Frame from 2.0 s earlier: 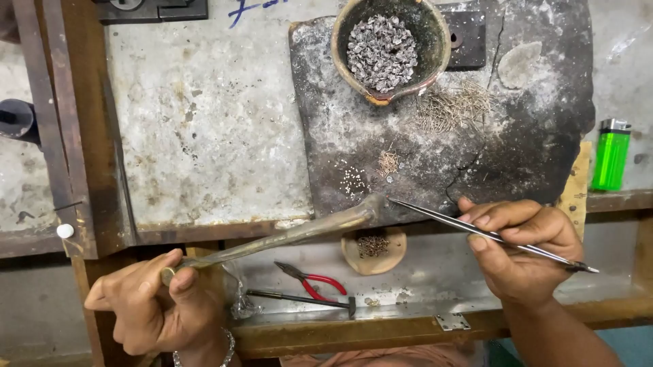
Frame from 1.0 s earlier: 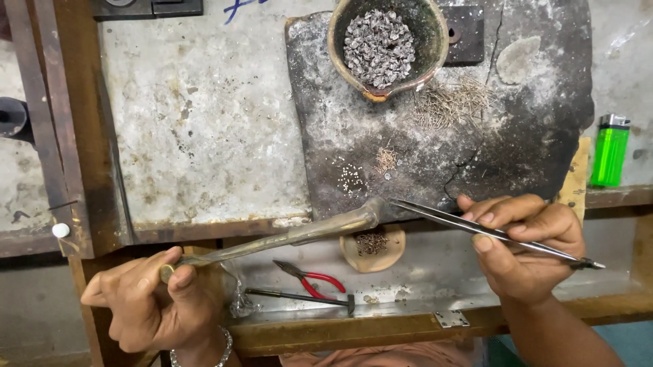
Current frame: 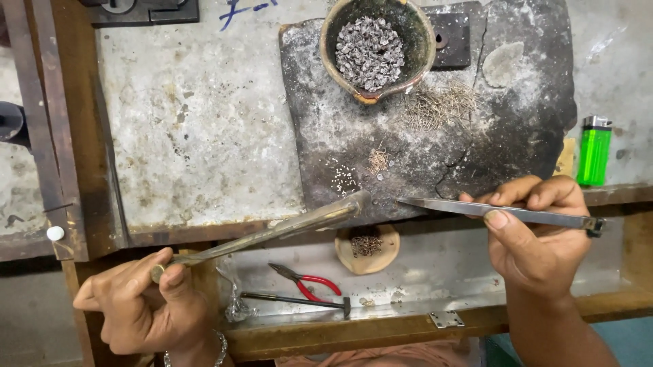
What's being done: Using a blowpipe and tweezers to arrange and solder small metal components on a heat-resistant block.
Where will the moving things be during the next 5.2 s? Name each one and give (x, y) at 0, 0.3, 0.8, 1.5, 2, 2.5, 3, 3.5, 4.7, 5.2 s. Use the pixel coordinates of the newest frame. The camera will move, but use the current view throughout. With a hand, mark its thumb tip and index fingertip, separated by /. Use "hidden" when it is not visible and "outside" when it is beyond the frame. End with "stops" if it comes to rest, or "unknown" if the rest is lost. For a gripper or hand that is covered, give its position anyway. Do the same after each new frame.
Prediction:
brass blowpipe torch: (263, 236) (263, 234) (264, 238) (275, 236) (273, 240) (276, 243) (274, 242) (267, 240) (279, 241) (277, 238)
long steel tweezers: (500, 213) (501, 212) (484, 281) (475, 290) (484, 233) (479, 234) stops
left hand: (166, 260)/(168, 257) (160, 254)/(166, 256) (157, 261)/(165, 259) (160, 257)/(175, 261) (170, 266)/(174, 264) (167, 261)/(176, 258) (174, 267)/(177, 262) (161, 267)/(165, 259) (173, 262)/(181, 253) (172, 258)/(180, 255)
right hand: (494, 217)/(536, 206) (492, 216)/(537, 204) (461, 277)/(510, 287) (465, 307)/(501, 309) (470, 239)/(503, 245) (465, 242)/(498, 245) stops

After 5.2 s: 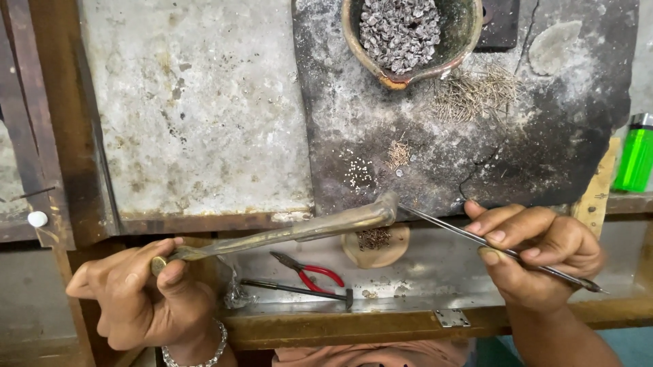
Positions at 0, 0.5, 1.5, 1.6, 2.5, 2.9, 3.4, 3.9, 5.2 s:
left hand: (163, 259)/(174, 251) (175, 259)/(179, 248) (175, 260)/(181, 249) (178, 262)/(181, 250) (180, 262)/(183, 253) (179, 261)/(182, 251) (158, 266)/(159, 253) (159, 265)/(161, 255) (178, 258)/(180, 247)

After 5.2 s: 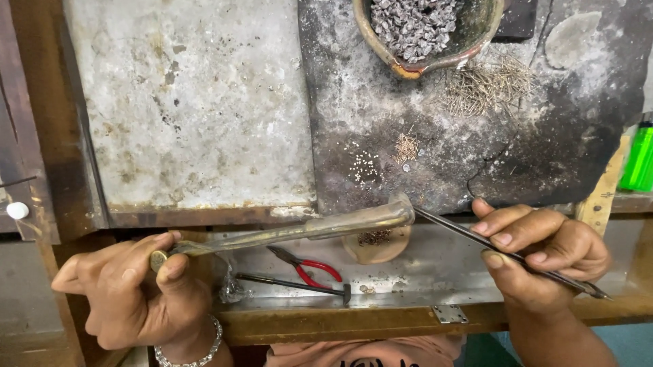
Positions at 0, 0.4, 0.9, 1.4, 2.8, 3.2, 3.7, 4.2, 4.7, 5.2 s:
brass blowpipe torch: (288, 233) (288, 234) (283, 232) (278, 232) (289, 234) (290, 232) (277, 230) (275, 227) (271, 226) (265, 232)
left hand: (173, 254)/(174, 241) (173, 255)/(173, 248) (162, 257)/(170, 254) (160, 258)/(164, 255) (173, 253)/(174, 241) (167, 250)/(174, 248) (160, 257)/(164, 250) (153, 252)/(162, 245) (155, 254)/(159, 251) (150, 265)/(145, 247)
right hand: (494, 258)/(534, 266) (494, 260)/(530, 266) (494, 261)/(533, 266) (494, 259)/(532, 266) (495, 256)/(535, 264) (495, 256)/(535, 262) (495, 259)/(534, 264) (496, 257)/(535, 264) (497, 262)/(535, 262) (503, 250)/(546, 253)

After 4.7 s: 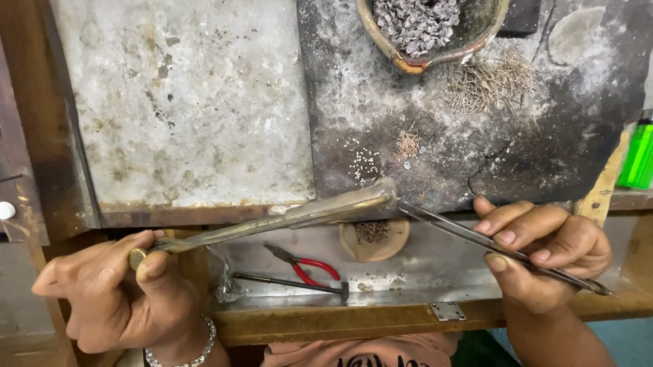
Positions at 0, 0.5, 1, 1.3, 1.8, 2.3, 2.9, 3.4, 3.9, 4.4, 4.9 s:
brass blowpipe torch: (269, 224) (263, 231) (264, 230) (267, 228) (278, 225) (281, 228) (282, 228) (295, 230) (299, 229) (295, 230) (283, 227)
long steel tweezers: (505, 249) (520, 242) (500, 239) (506, 239) (510, 243) (506, 254) (510, 253) (520, 258) (521, 260) (540, 243) (538, 257)
tiny round silver component: (406, 165) (406, 165) (406, 165) (409, 166) (410, 174) stops
left hand: (149, 254)/(153, 250) (144, 265)/(139, 247) (145, 266)/(143, 245) (151, 261)/(150, 244) (161, 256)/(161, 244) (162, 254)/(162, 244) (165, 258)/(164, 243) (183, 252)/(182, 247) (189, 253)/(187, 239) (181, 255)/(179, 240) (165, 255)/(168, 243)
right hand: (497, 260)/(536, 260) (504, 248)/(547, 250) (485, 248)/(525, 263) (491, 245)/(532, 259) (493, 244)/(537, 261) (491, 257)/(533, 277) (496, 257)/(538, 273) (501, 260)/(540, 267) (499, 259)/(538, 268) (529, 244)/(572, 242) (514, 257)/(556, 256)

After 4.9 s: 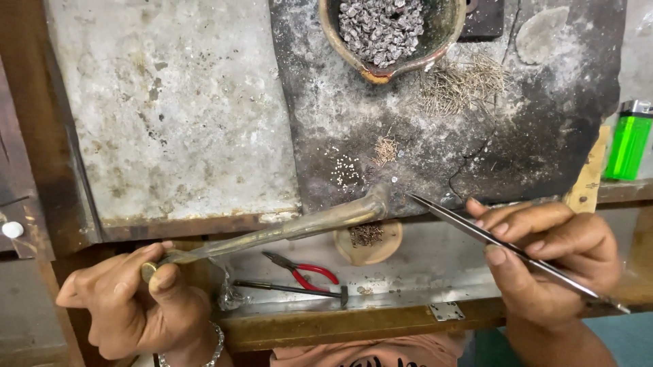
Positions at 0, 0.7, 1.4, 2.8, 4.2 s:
brass blowpipe torch: (271, 234) (272, 233) (274, 235) (282, 237) (285, 238)
long steel tweezers: (518, 253) (484, 286) (505, 283) (506, 247) (507, 247)
left hand: (156, 266)/(162, 254) (164, 264)/(165, 256) (164, 263)/(165, 255) (170, 262)/(173, 253) (175, 260)/(177, 253)
right hand: (496, 254)/(536, 251) (464, 281)/(497, 310) (478, 288)/(517, 296) (489, 249)/(530, 264) (491, 250)/(530, 262)

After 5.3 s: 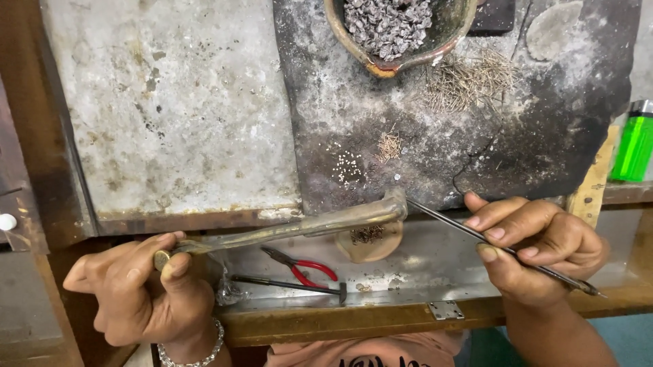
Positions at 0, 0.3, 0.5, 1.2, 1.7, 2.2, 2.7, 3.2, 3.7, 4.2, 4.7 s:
brass blowpipe torch: (286, 230) (286, 230) (287, 230) (287, 230) (288, 230) (288, 231) (286, 232) (275, 230) (268, 230) stops
left hand: (174, 252)/(177, 245) (173, 255)/(178, 248) (174, 253)/(181, 245) (176, 254)/(179, 248) (174, 252)/(181, 252) (173, 254)/(180, 256) (174, 256)/(179, 249) (159, 259)/(160, 252) (155, 259)/(156, 250) (148, 259)/(155, 252) (148, 256)/(153, 248)

